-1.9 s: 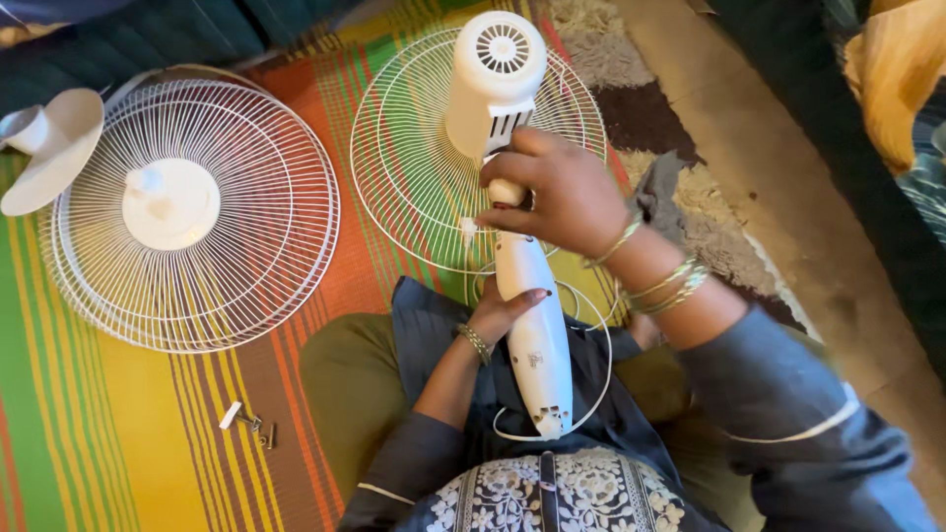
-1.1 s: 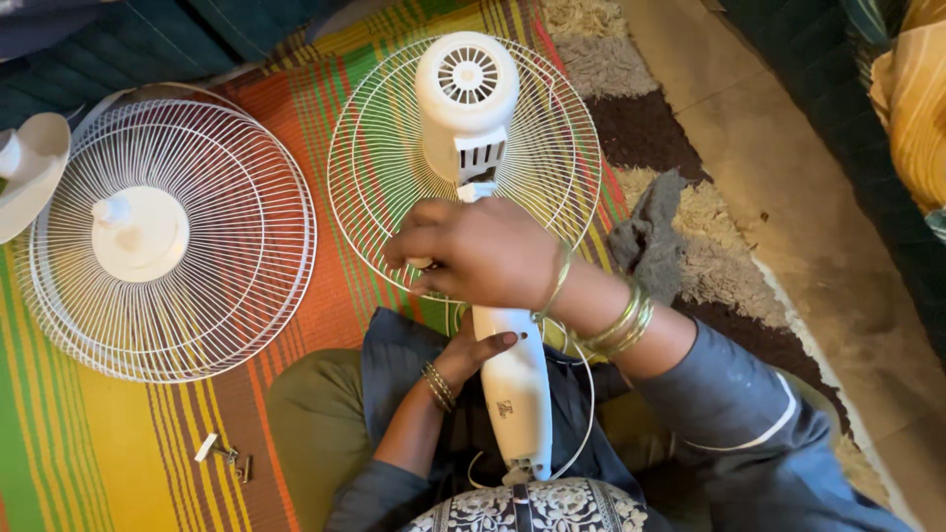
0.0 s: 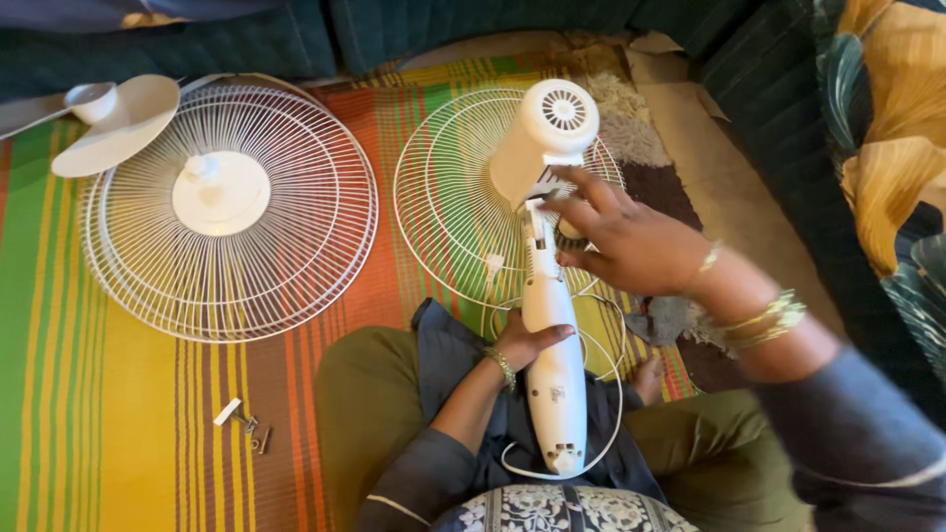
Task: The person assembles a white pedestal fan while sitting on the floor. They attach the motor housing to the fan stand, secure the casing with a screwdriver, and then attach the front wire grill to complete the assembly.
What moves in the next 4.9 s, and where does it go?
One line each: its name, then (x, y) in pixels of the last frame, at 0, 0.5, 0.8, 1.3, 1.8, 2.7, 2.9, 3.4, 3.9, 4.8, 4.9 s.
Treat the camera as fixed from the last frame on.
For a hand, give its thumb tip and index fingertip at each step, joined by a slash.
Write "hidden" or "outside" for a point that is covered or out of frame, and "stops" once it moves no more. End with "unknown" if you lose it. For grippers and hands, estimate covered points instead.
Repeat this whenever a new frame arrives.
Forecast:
white pedestal fan body: (542, 263) (552, 259) (541, 265) (541, 265) (538, 262) (538, 272) (533, 264) (536, 252) (537, 257) (599, 295) (599, 295)
red and white screwdriver handle: (571, 228) (575, 237) (574, 246) (662, 223) (668, 295) (698, 342) (698, 342) (698, 342) (650, 335) (683, 375) (670, 381)
metal screwdriver shaft: hidden hidden hidden (553, 259) (553, 259) (549, 241) (549, 238) (819, 170) (629, 325) (776, 357) (791, 343)
left hand: (568, 331)/(554, 319) (578, 324)/(547, 306) (562, 318)/(550, 307) (558, 321)/(550, 311) (554, 325)/(548, 307) (561, 325)/(552, 305) (553, 322)/(542, 296) (554, 313)/(547, 300) (538, 302)/(535, 296) (710, 431)/(668, 363) (695, 429)/(657, 367)
right hand: (557, 251)/(559, 212) (563, 235)/(602, 212) (541, 217)/(595, 218) (604, 181)/(679, 172) (693, 289)/(690, 309) (549, 258)/(548, 248) (548, 253)/(547, 243) (808, 161)/(797, 154) (649, 346)/(633, 319) (829, 314)/(797, 312) (851, 301)/(829, 303)

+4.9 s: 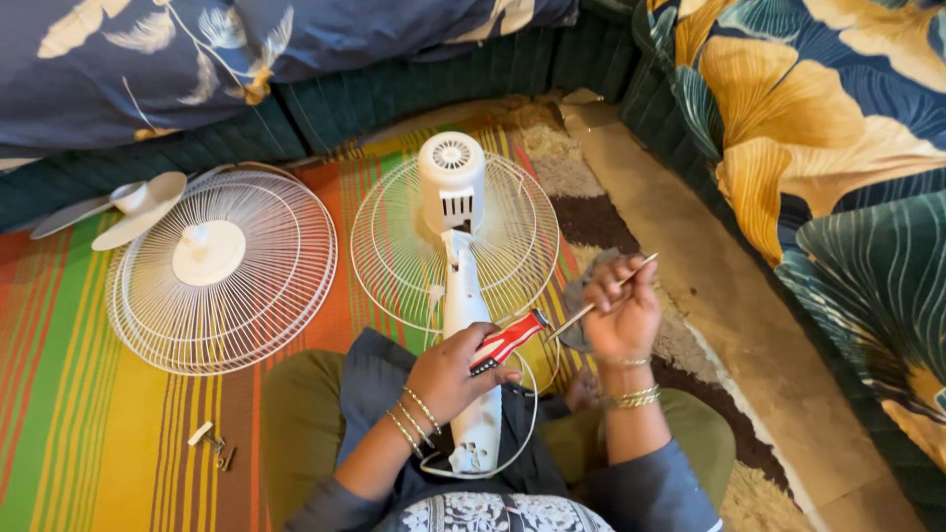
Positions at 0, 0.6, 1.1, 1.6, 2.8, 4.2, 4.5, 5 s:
red and white screwdriver handle: (506, 341) (484, 327) (477, 327) (464, 344) (429, 335) (564, 262) (568, 267) (571, 265)
metal screwdriver shaft: (600, 299) (541, 317) (541, 319) (515, 341) (479, 336) (568, 322) (572, 325) (582, 322)
left hand: (518, 375)/(494, 331) (490, 351)/(467, 317) (481, 355)/(461, 314) (462, 366)/(448, 330) (429, 319)/(407, 326) (173, 477)/(144, 481) outside (124, 465)/(81, 465)
right hand: (653, 261)/(630, 263) (545, 332)/(531, 308) (541, 330)/(538, 317) (512, 353)/(512, 336) (493, 341)/(495, 337) (569, 305)/(561, 317) (577, 307)/(570, 322) (582, 304)/(573, 317)

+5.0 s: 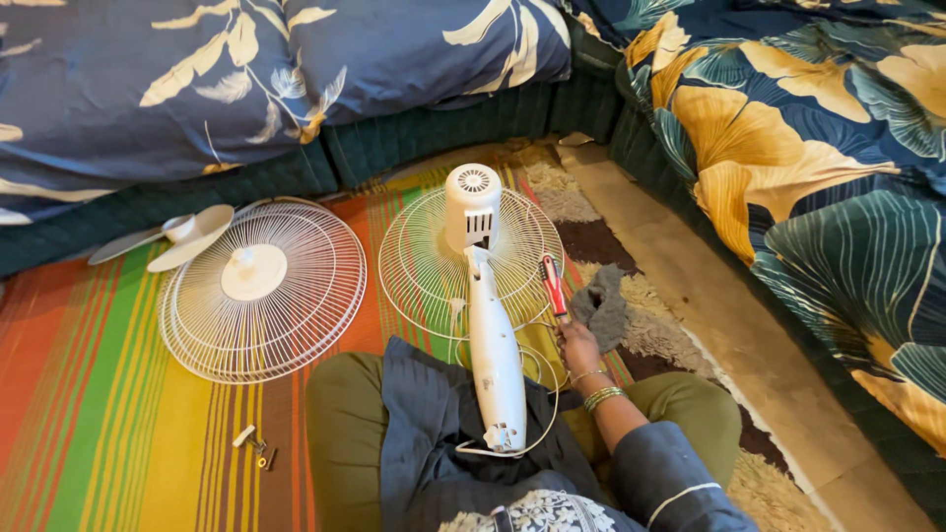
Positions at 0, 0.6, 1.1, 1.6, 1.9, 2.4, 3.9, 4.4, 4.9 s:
white pedestal fan body: (483, 296) (483, 296) (483, 296) (483, 296) (483, 296) (483, 296) (469, 320) stops
red and white screwdriver handle: (553, 285) (587, 270) (559, 330) (555, 329) (572, 309) (534, 300) (491, 296) stops
metal screwdriver shaft: (566, 334) (554, 350) (543, 365) (534, 379) hidden hidden (553, 337) stops
small screw: hidden hidden hidden (228, 480) (295, 429) (437, 320) (461, 325) (468, 337) (474, 342)
left hand: (150, 478)/(111, 477) (229, 465)/(200, 454) (224, 475)/(216, 470) (243, 475)/(237, 471) (239, 462)/(227, 462) (457, 329)/(453, 318) (446, 331)/(464, 347) (447, 324)/(474, 340) (448, 325)/(475, 339)
right hand: (566, 320)/(559, 333) (571, 318)/(572, 334) (567, 314)/(566, 329) (573, 312)/(570, 324) (580, 317)/(578, 320) (544, 324)/(555, 309) (481, 351)/(484, 344) (483, 354)/(486, 352) (482, 360)/(484, 354)

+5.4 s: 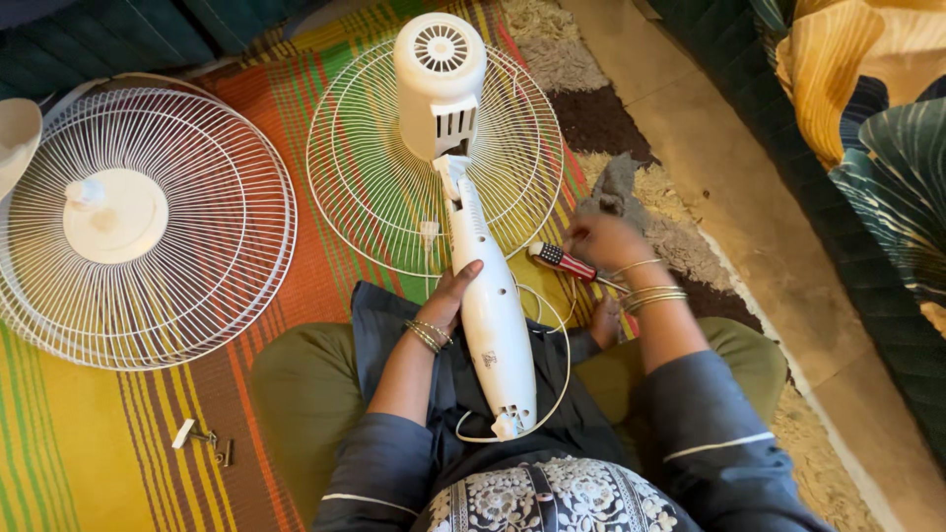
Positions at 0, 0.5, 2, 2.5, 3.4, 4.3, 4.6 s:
white pedestal fan body: (470, 231) (475, 237) (474, 241) (474, 238) (466, 233) (494, 224) (494, 224)
red and white screwdriver handle: (563, 260) (603, 189) (497, 238) (491, 217) (467, 268) (474, 271) (488, 306)
metal screwdriver shaft: (613, 285) hidden (497, 293) (501, 283) hidden hidden hidden
left hand: (476, 265)/(483, 259) (490, 273)/(487, 267) (491, 278)/(494, 266) (488, 274)/(485, 263) (477, 278)/(480, 265) (399, 281)/(402, 253) (425, 234)/(459, 264)
right hand: (570, 248)/(571, 237) (608, 201)/(614, 180) (503, 296)/(504, 250) (480, 271)/(507, 221) (442, 293)/(466, 255) (445, 269)/(468, 235) (451, 276)/(466, 239)

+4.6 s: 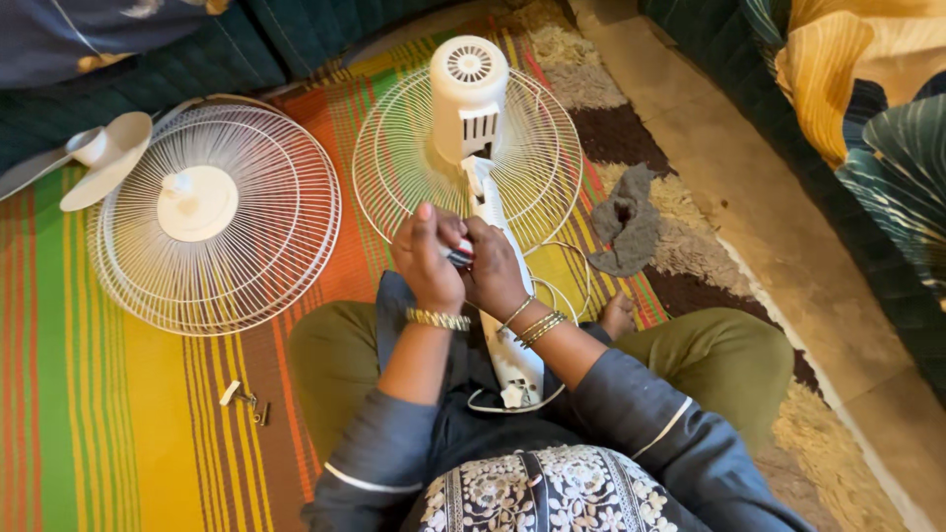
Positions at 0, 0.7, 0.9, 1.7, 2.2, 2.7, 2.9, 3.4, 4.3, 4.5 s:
white pedestal fan body: (486, 210) (486, 210) (486, 210) (486, 210) (454, 179) (475, 208) (468, 195) (464, 199) (484, 279) (484, 279)
red and white screwdriver handle: (458, 254) (456, 231) (454, 231) (466, 233) (438, 213) (463, 244) (439, 223) (443, 243) (473, 233) (466, 222)
left hand: (417, 204)/(448, 234) (417, 160)/(477, 218) (423, 158)/(483, 211) (489, 227)/(502, 208) (457, 229)/(488, 214) (518, 259)/(535, 240) (490, 250)/(510, 231) (503, 264)/(509, 245) (486, 191)/(504, 203) (471, 179)/(492, 193)
right hand: (451, 258)/(463, 224) (469, 248)/(444, 216) (465, 249)/(444, 217) (443, 252)/(442, 211) (425, 234)/(438, 207) (437, 258)/(419, 229) (421, 241)/(424, 208) (433, 260)/(422, 235) (476, 241)/(440, 221) (464, 230)/(446, 205)

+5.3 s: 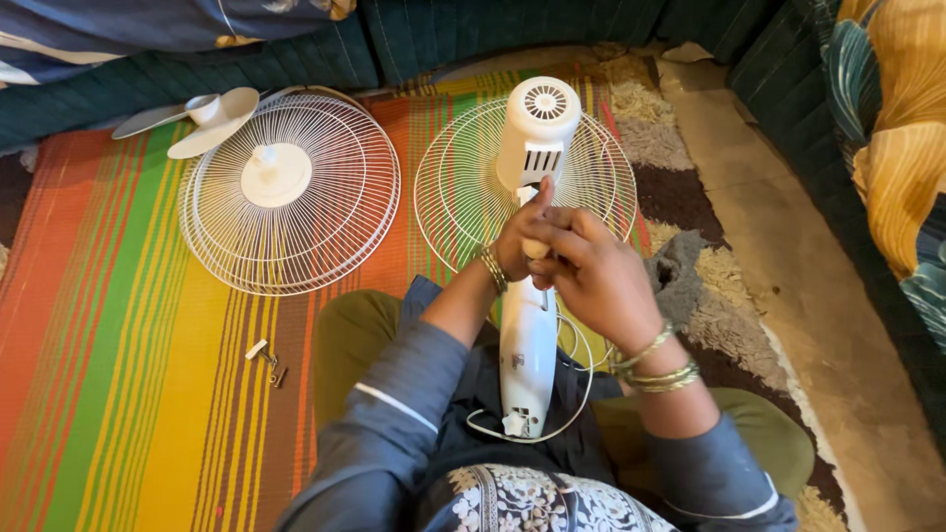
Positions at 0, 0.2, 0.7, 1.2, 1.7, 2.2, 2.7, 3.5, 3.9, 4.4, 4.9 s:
red and white screwdriver handle: (537, 248) (543, 243) (555, 258) (538, 256) (540, 282) (552, 258) (552, 266) (542, 269) (532, 263) (530, 257) (536, 263)
left hand: (539, 186)/(575, 237) (522, 187)/(564, 220) (521, 203)/(574, 242) (510, 241)/(553, 250) (542, 217)/(568, 274) (533, 246)/(563, 258) (546, 248)/(565, 273) (537, 275)/(558, 285) (547, 297)/(516, 259) (555, 289)/(558, 264) (570, 286)/(573, 263)
right hand: (539, 268)/(531, 230) (523, 262)/(545, 228) (558, 282)/(542, 238) (520, 278)/(538, 238) (547, 280)/(525, 255) (527, 270)/(539, 238) (541, 274)/(547, 239) (523, 283)/(541, 248) (518, 274)/(542, 247) (532, 266)/(514, 232) (500, 275)/(523, 245)

